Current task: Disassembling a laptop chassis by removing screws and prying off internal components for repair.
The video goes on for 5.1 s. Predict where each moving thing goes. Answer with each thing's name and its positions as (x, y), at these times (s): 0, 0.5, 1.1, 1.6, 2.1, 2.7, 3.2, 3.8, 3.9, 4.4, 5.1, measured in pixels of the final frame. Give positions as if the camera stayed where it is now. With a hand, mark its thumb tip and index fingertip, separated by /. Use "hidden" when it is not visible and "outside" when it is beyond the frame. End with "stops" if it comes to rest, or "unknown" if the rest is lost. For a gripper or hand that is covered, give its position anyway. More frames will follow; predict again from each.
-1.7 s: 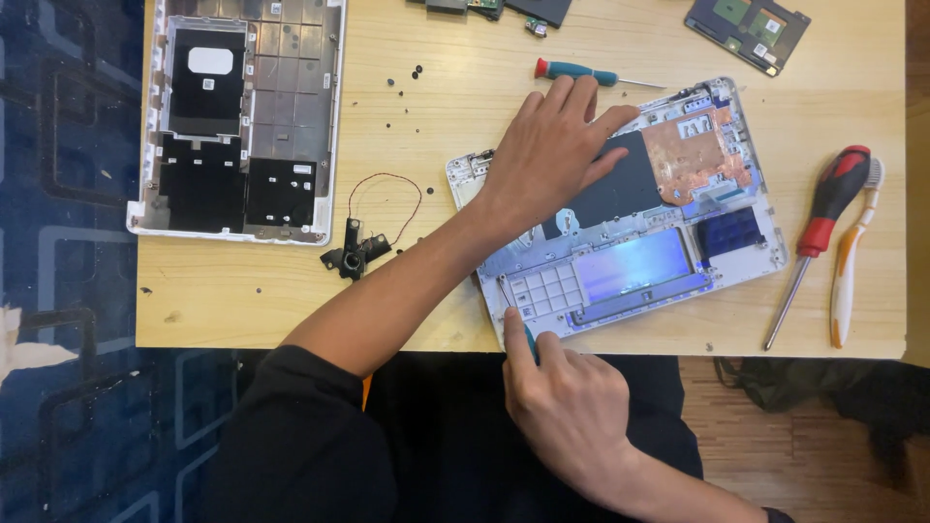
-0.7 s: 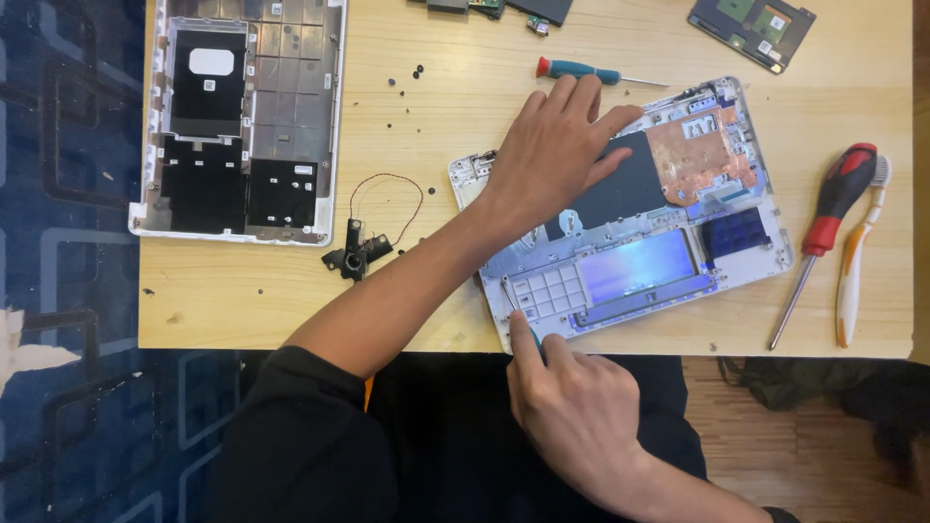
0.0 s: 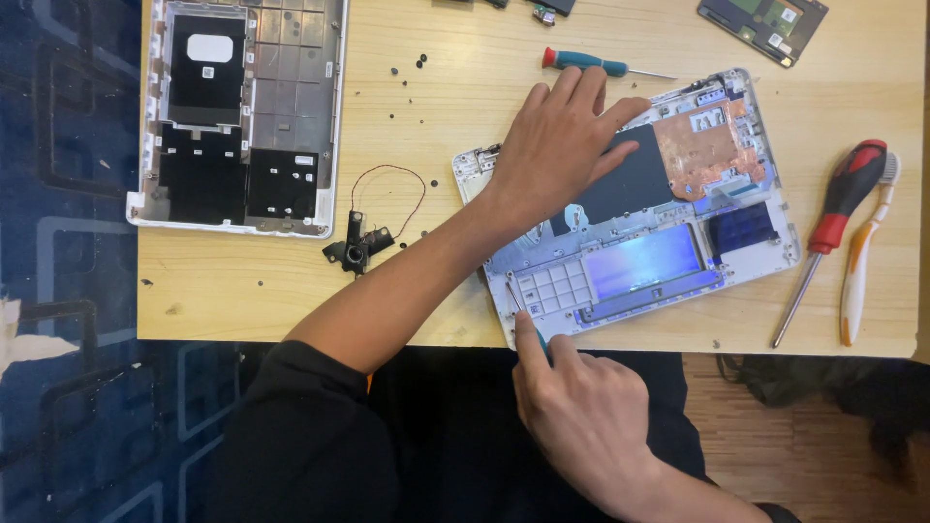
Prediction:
left hand: (631, 140)/(633, 100) (629, 140)/(633, 101) (629, 139)/(635, 100) (629, 140)/(636, 101) (629, 139)/(634, 101) (630, 138)/(634, 101) (628, 140)/(633, 102) (627, 139)/(634, 102) (631, 139)/(635, 105) (633, 145)/(637, 108) (588, 116)/(629, 102)

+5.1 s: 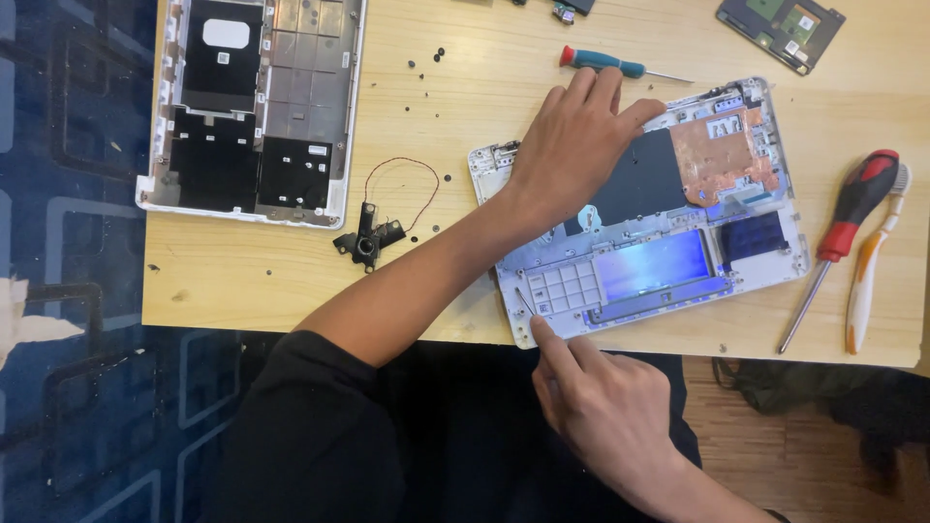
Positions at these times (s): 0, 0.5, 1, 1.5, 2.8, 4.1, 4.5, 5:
small teal precision screwdriver: (548, 334) (565, 326) (578, 310) (573, 279) (561, 290) (577, 289) (557, 287) (570, 291)
left hand: (606, 118)/(649, 105) (624, 119)/(647, 110) (625, 119)/(650, 110) (631, 128)/(649, 111) (596, 123)/(642, 117) (615, 123)/(655, 115) (610, 128)/(656, 118) (608, 128)/(655, 120)
right hand: (549, 355)/(535, 320) (575, 352)/(551, 315) (577, 326)/(561, 304) (583, 283)/(544, 284) (568, 294)/(534, 290) (587, 300)/(552, 289) (563, 301)/(529, 286) (582, 305)/(546, 291)

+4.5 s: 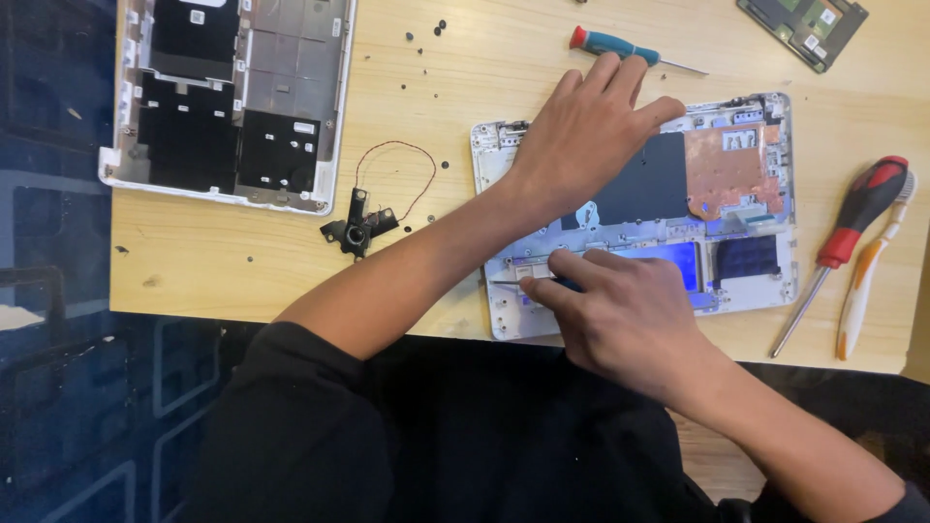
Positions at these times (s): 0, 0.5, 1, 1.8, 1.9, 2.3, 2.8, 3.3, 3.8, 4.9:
white laptop keyboard chassis: (634, 216) (633, 217) (640, 188) (638, 182) (639, 184) (636, 184) (636, 184) (638, 183) (638, 182) (642, 193)
small teal precision screwdriver: (558, 282) (571, 286) (602, 354) (575, 354) (574, 356) (560, 353) (557, 352) (561, 352) (565, 344) (563, 337)
left hand: (618, 115)/(666, 107) (615, 115)/(665, 110) (603, 96)/(657, 71) (647, 108)/(649, 72) (646, 106)/(649, 71) (647, 109)/(643, 74) (646, 109)/(645, 71) (647, 108)/(643, 74) (647, 105)/(645, 71) (659, 113)/(660, 83)
right hand: (563, 296)/(528, 280) (583, 301)/(546, 286) (610, 371)/(585, 330) (571, 374)/(562, 338) (572, 373)/(562, 340) (557, 371)/(549, 332) (552, 365)/(546, 329) (554, 369)/(548, 332) (562, 368)/(551, 331) (555, 363)/(545, 324)

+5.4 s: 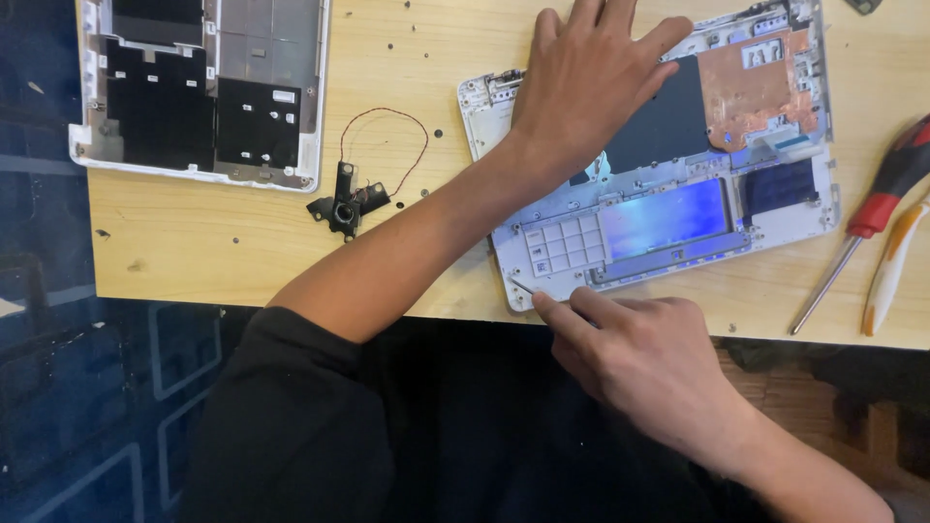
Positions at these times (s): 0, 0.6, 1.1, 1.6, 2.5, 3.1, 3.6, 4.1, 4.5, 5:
small teal precision screwdriver: (562, 309) (562, 309) (566, 306) (576, 293) (579, 277) stops
right hand: (555, 335)/(541, 295) (556, 340)/(543, 296) (559, 336)/(544, 295) (579, 318)/(553, 285) (588, 291)/(550, 281) (580, 288)/(551, 277) (580, 284)/(548, 271) (581, 288)/(547, 267) (585, 287)/(553, 267) (581, 295)/(545, 270)

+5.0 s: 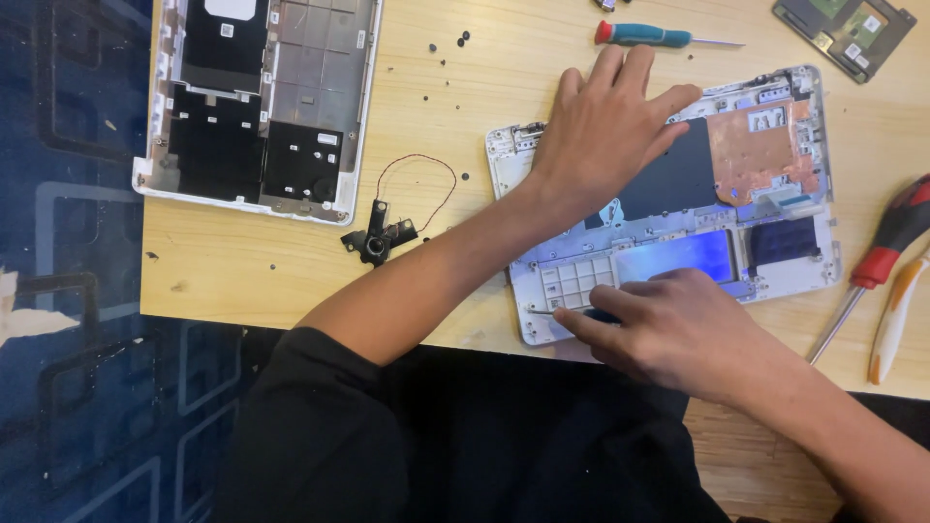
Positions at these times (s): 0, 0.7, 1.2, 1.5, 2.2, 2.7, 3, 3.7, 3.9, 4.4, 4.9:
small teal precision screwdriver: (591, 312) (598, 307) (589, 329) (584, 313) (591, 303) (591, 302) (590, 305) (592, 301) (587, 301) (748, 315) (786, 299)
left hand: (683, 122)/(680, 93) (681, 121)/(686, 88) (681, 121)/(686, 91) (682, 122)/(684, 90) (682, 121)/(678, 93) (681, 119)/(682, 89) (682, 123)/(681, 95) (680, 121)/(683, 89) (682, 120)/(684, 91) (732, 85)/(752, 79) (776, 255)/(789, 245)
right hand: (595, 334)/(562, 309) (591, 331)/(568, 304) (581, 350)/(565, 317) (581, 333)/(554, 308) (586, 328)/(563, 304) (589, 324)/(560, 299) (590, 323)/(559, 299) (588, 326)/(557, 299) (576, 325)/(552, 298) (723, 300)/(725, 272) (759, 308)/(751, 271)

